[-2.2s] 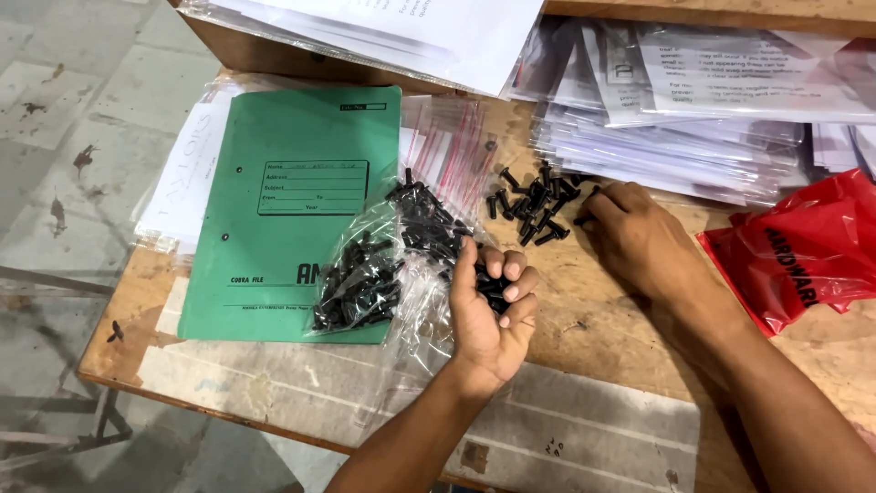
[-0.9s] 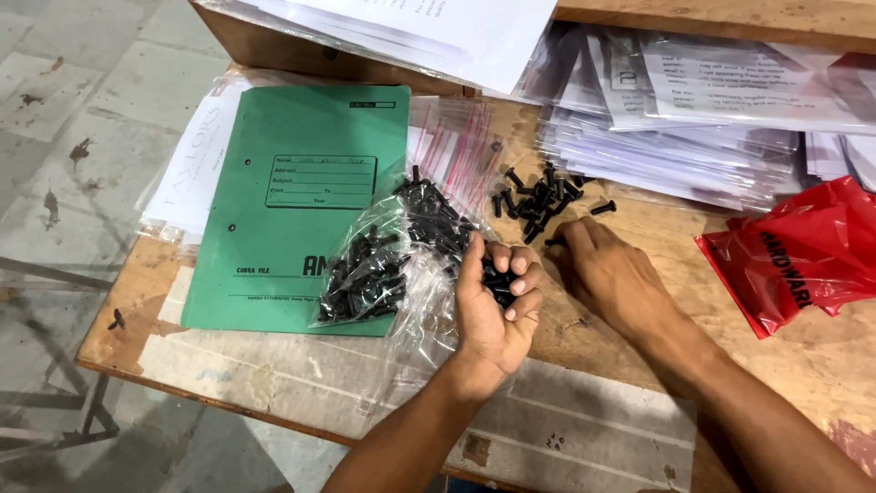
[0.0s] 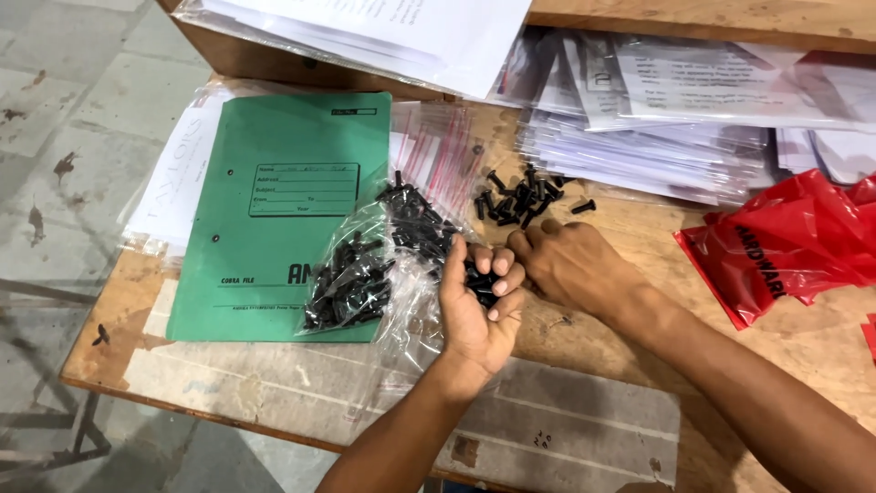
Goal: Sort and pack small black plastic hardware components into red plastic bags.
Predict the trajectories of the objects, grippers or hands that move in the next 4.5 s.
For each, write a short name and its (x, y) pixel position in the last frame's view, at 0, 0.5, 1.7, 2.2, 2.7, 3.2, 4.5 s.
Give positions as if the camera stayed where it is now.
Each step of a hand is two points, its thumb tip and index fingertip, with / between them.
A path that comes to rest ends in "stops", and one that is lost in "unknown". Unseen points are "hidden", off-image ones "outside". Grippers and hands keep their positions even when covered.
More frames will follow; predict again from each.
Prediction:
large handful of black screws: (480, 282) (485, 285) (691, 402) (749, 446) (758, 455) outside outside
small handful of black screws: (597, 254) (638, 266) (793, 374) (855, 423) hidden hidden hidden
red plastic hardware bag: hidden hidden outside outside outside outside (720, 378)
left hand: (454, 238)/(479, 269) (461, 240)/(484, 272) (643, 363)/(689, 318) (693, 401)/(744, 354) (702, 401)/(742, 364) outside (835, 407)/outside
right hand: (533, 259)/(526, 239) (660, 241)/(614, 237) outside/(787, 320) outside/(865, 366) outside/(825, 411) outside/(850, 410) outside

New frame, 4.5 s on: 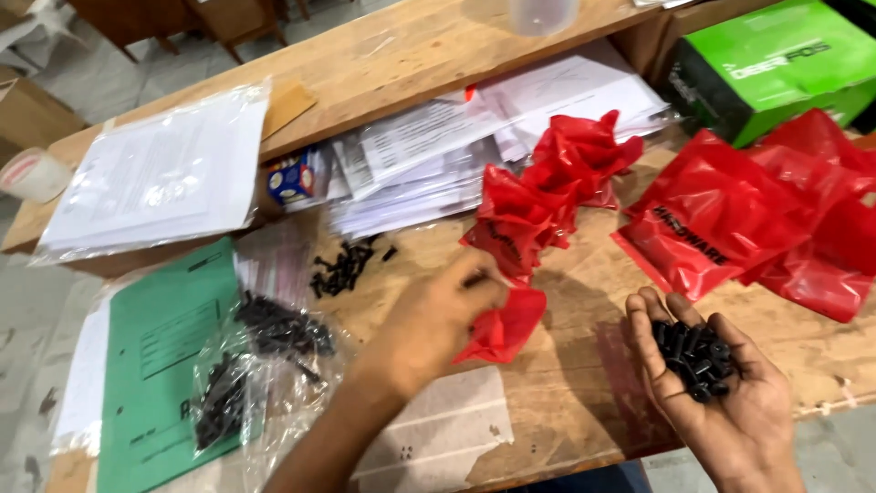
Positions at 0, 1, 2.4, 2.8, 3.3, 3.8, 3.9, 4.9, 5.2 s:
large handful of black screws: (694, 356) (529, 387) (497, 347) hidden hidden hidden hidden hidden hidden
red plastic hardware bag: (504, 326) (440, 330) (451, 324) (460, 310) (466, 325) (476, 338) (466, 344) (506, 249) (492, 255)
left hand: (481, 320)/(502, 303) (465, 359)/(459, 335) (469, 332)/(467, 325) (460, 328)/(460, 323) (423, 316)/(426, 305) (473, 388)/(397, 305) (478, 370)/(411, 300) (547, 284)/(462, 258) (533, 331)/(455, 287)
right hand: (720, 322)/(669, 294) (540, 356)/(499, 356) (500, 315)/(485, 314) (494, 301)/(476, 304) (481, 290)/(451, 305) (475, 320)/(458, 295) (457, 322)/(431, 295) (647, 329)/(637, 307) (642, 347)/(636, 329)

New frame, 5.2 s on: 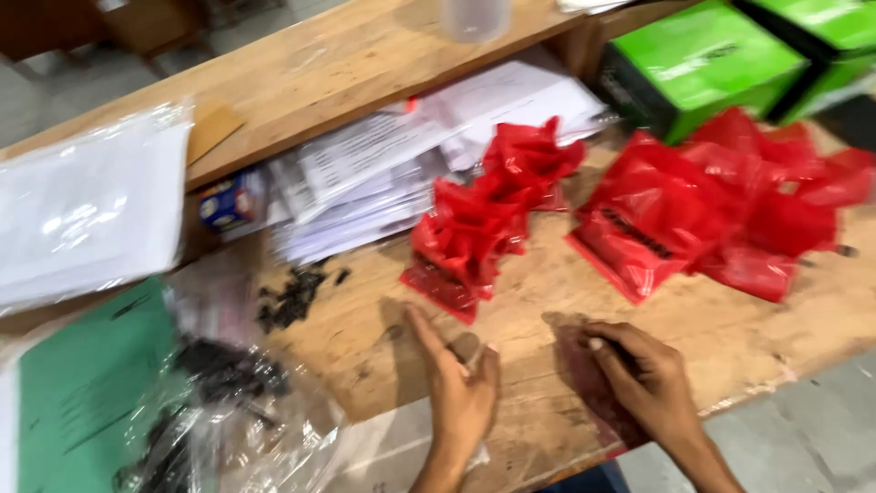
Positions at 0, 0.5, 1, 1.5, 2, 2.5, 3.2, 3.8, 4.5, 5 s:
small handful of black screws: hidden hidden hidden hidden hidden (295, 317) (245, 332) (219, 341) (265, 330) (219, 343)
left hand: (493, 346)/(409, 310) (339, 400)/(315, 366) (280, 344)/(263, 323) (307, 314)/(297, 305) (289, 310)/(287, 291) (240, 326)/(295, 293) (231, 328)/(232, 301) (170, 351)/(199, 308) (199, 336)/(257, 292) (154, 360)/(202, 305)
right hand: (597, 348)/(590, 330) (357, 356)/(330, 333) (305, 318)/(299, 301) (330, 296)/(318, 273) (340, 287)/(322, 275) (325, 281)/(314, 272) (328, 283)/(317, 273) (304, 298)/(308, 286) (307, 288)/(298, 276) (314, 275)/(308, 257)

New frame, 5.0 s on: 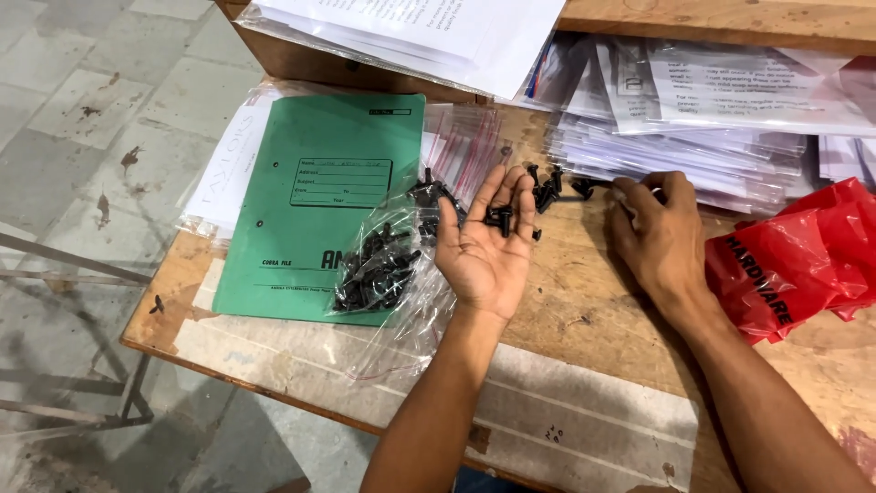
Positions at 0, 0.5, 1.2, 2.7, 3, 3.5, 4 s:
small handful of black screws: (498, 218) (495, 218) (498, 217) (556, 252) (561, 257) (479, 225) (479, 223)
few black screws: (583, 186) (576, 202) hidden (599, 262) (616, 255) (634, 207) hidden
left hand: (439, 197)/(502, 169) (433, 196)/(500, 168) (434, 201)/(505, 171) (521, 225)/(573, 195) (522, 224)/(574, 193) (431, 203)/(473, 160) (429, 201)/(470, 160)
right hand: (613, 209)/(617, 186) (581, 209)/(584, 194) (559, 237)/(551, 215) (627, 279)/(592, 256) (627, 268)/(594, 251) (619, 220)/(615, 200) (534, 219)/(549, 186)

